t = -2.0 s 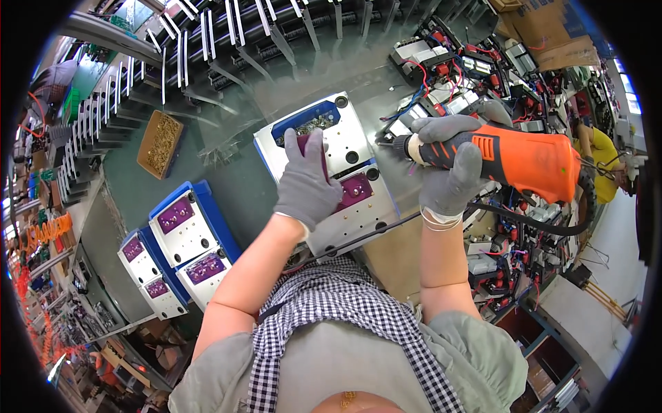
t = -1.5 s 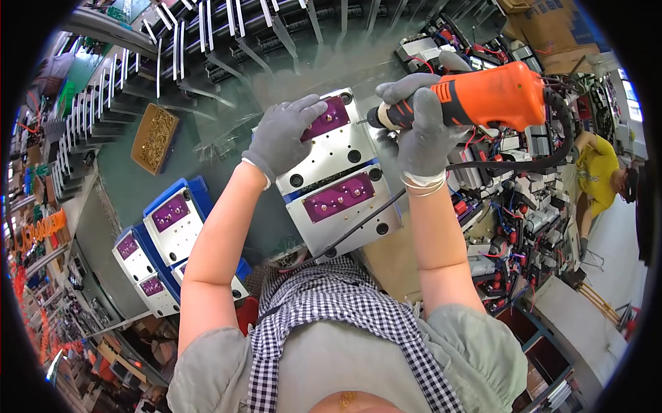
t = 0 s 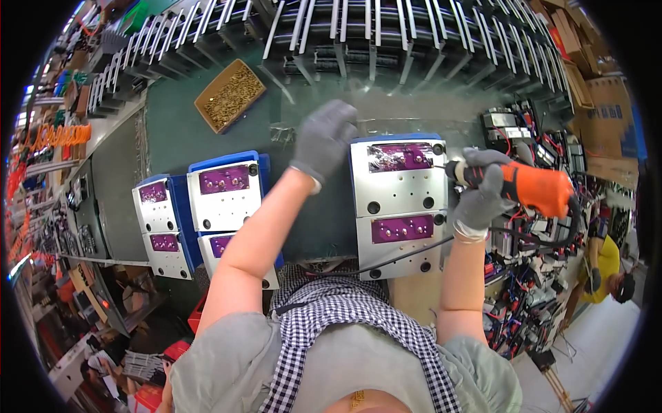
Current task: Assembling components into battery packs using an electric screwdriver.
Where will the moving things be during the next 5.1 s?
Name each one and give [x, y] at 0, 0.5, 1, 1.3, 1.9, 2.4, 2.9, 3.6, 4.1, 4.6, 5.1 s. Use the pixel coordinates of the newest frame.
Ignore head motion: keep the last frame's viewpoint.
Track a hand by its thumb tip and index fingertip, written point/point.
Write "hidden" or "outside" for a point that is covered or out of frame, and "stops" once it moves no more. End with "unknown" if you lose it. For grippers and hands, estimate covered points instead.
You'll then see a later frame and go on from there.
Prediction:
orange electric screwdriver: [514, 184] [515, 179] [470, 194] [458, 211] [464, 152] [434, 154] [425, 125] [420, 133] stops
metal plate with purple board: [155, 205] [155, 205] [155, 205] [155, 205] [155, 205] [155, 205] [155, 205] [155, 205] [163, 184] [81, 272] [78, 258]
metal plate with purple board: [168, 255] [168, 255] [168, 255] [168, 255] [168, 255] [168, 255] [168, 255] [172, 250] [112, 292] [112, 224] [112, 254]
left hand: [354, 128]/[356, 112] [223, 98]/[220, 98] [324, 168]/[319, 138] [320, 176]/[314, 143] [353, 165]/[325, 131] [360, 164]/[348, 137] [360, 159]/[346, 133] [189, 257]/[180, 239] [111, 282]/[109, 273] [98, 220]/[98, 213] [96, 234]/[84, 219]
right hand: [495, 162]/[506, 144] [503, 163]/[525, 134] [496, 187]/[492, 99] [488, 213]/[493, 108] [433, 124]/[457, 97] [397, 137]/[431, 104] [384, 114]/[416, 89] [201, 218]/[203, 192] [204, 181]/[211, 175] [90, 211]/[92, 205] [83, 215]/[76, 203]

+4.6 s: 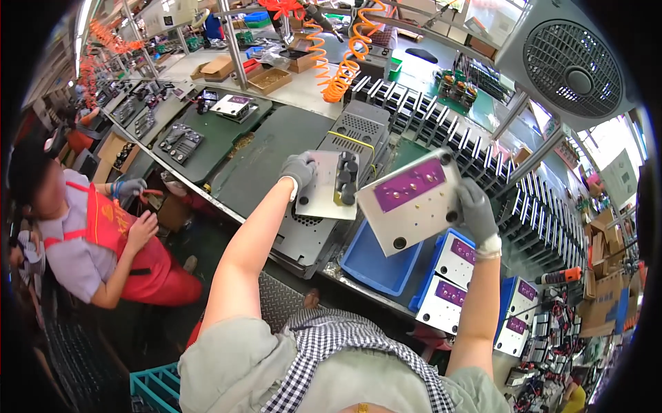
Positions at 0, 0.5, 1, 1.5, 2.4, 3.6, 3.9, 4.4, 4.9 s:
metal plate with purple board: [523, 300] [523, 300] [523, 300] [523, 300] [523, 300] [523, 297] [547, 320] hidden hidden
metal plate with purple board: [512, 337] [512, 337] [512, 337] [512, 337] [512, 337] [512, 349] [534, 346] [484, 267] [344, 127]
metal plate with purple board: [457, 260] [457, 260] [463, 264] [480, 258] hidden hidden hidden hidden hidden
metal plate with purple board: [443, 305] [443, 305] [436, 306] [485, 308] [335, 152] hidden hidden hidden hidden
metal plate with purple board: [412, 200] [330, 167] [371, 179] [371, 179] hidden hidden hidden hidden hidden
metal plate with purple board: [327, 185] [321, 206] hidden hidden hidden hidden hidden hidden hidden
left hand: [313, 163]/[309, 157] [323, 172]/[308, 144] [451, 274]/[463, 261] [474, 262]/[478, 261] [317, 149]/[303, 138] [517, 310]/[526, 304] [548, 322]/[548, 321] [495, 268]/[493, 250] [301, 124]/[292, 122]
right hand: [455, 189]/[455, 187] [352, 151]/[356, 135] [462, 312]/[462, 318] [515, 290]/[516, 287] [356, 160]/[364, 144] [538, 355]/[538, 353] [566, 344]/[564, 341] [545, 264]/[552, 251] [483, 257]/[486, 246]

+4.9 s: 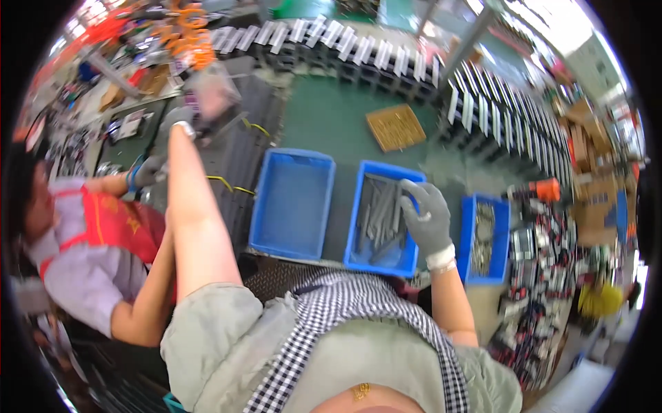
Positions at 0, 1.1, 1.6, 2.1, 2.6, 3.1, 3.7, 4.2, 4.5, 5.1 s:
slotted metal plate: hidden hidden hidden hidden hidden outside hidden outside outside [467, 346]
slotted metal plate: hidden hidden hidden hidden hidden hidden hidden outside outside [453, 359]
left hand: [160, 127]/[154, 129] [316, 253]/[314, 230] [448, 300]/[464, 280] [457, 364]/[474, 358] [472, 405]/[482, 407] outside outside outside outside [460, 348]/[470, 326]
right hand: [397, 200]/[396, 185] [381, 265]/[384, 253] [431, 352]/[450, 351] [419, 399]/[426, 401] outside unknown

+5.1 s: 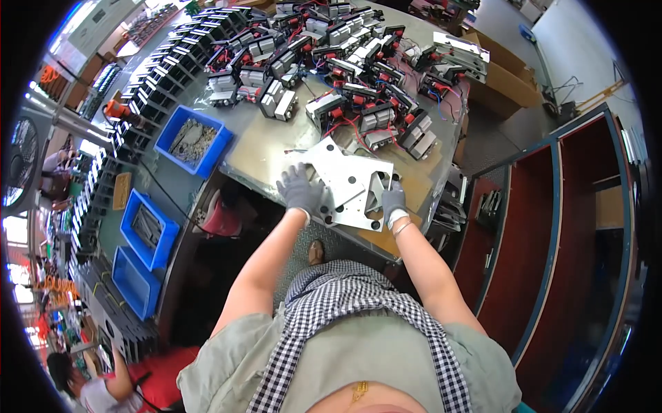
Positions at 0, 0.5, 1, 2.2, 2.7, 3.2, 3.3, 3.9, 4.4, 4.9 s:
slotted metal plate: [329, 173] [323, 175] [329, 193] [281, 157] [281, 157] [287, 158] [288, 161] [252, 179] [182, 246] [130, 270]
slotted metal plate: [367, 193] [371, 190] [372, 189] [417, 215] [437, 210] [367, 179] [369, 180] [355, 170] [339, 172] [141, 223]
left hand: [326, 184]/[300, 164] [341, 170]/[316, 152] [321, 178]/[344, 163] [384, 201]/[385, 193] [364, 199]/[368, 189] [277, 184]/[284, 156] [277, 186]/[286, 156] [259, 183]/[245, 165] [174, 241]/[169, 238] [120, 266]/[124, 269]
right hand: [385, 190]/[387, 181] [388, 189]/[393, 177] [362, 194]/[393, 173] [424, 234]/[441, 214] [410, 208]/[458, 213] [344, 177]/[384, 166] [349, 179]/[391, 166] [343, 203]/[347, 163] [346, 203]/[343, 158] [165, 232]/[139, 223]

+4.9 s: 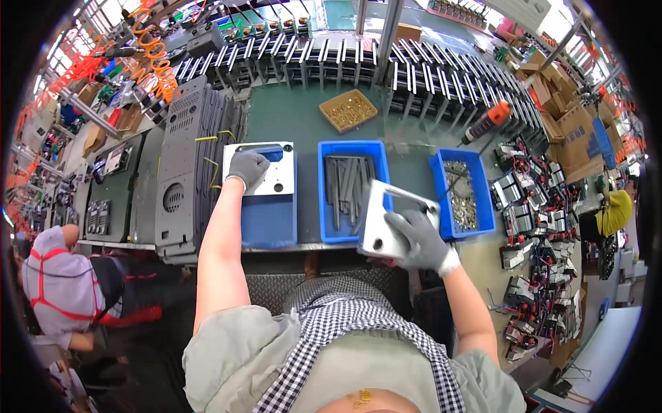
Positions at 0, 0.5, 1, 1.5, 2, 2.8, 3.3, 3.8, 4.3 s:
slotted metal plate: [398, 222] [353, 153] [272, 218] [339, 207] [508, 173] [467, 168] [460, 169] stops
slotted metal plate: hidden [345, 171] [356, 158] [356, 158] [356, 158] [356, 158] [356, 158] [356, 158] hidden
slotted metal plate: hidden hidden hidden [341, 218] [353, 211] stops
left hand: [267, 161]/[264, 166] [275, 159]/[269, 166] [224, 145]/[226, 141] [292, 158]/[294, 153] [352, 148]/[353, 145] [461, 241]/[467, 224] [442, 233]/[444, 224] [357, 158]/[354, 156] [412, 166]/[411, 145]
right hand: [401, 255]/[392, 214] [362, 179]/[340, 146] [285, 244]/[259, 215] [349, 233]/[326, 206] [480, 211]/[510, 176] [474, 194]/[484, 169] [464, 226]/[482, 212] [350, 227]/[343, 204] [411, 302]/[434, 286]

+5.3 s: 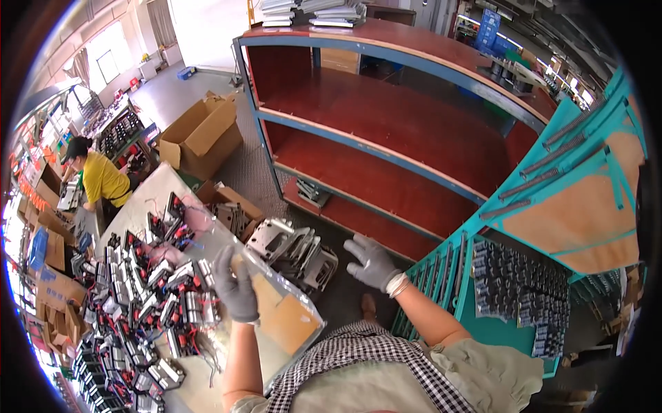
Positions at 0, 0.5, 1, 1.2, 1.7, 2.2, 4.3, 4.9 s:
stack of metal plates: [336, 10] [336, 10] [336, 10] [336, 10] outside outside outside outside
left hand: [239, 263]/[229, 248] [302, 89]/[292, 84] [306, 8]/[307, 10] outside/[311, 9] outside/[304, 9] outside/[292, 2] [334, 31]/[330, 23] [392, 41]/[382, 32]
right hand: [351, 266]/[348, 244] [400, 16]/[404, 2] outside outside outside [381, 14]/[381, 12] [374, 3]/outside [411, 4]/outside

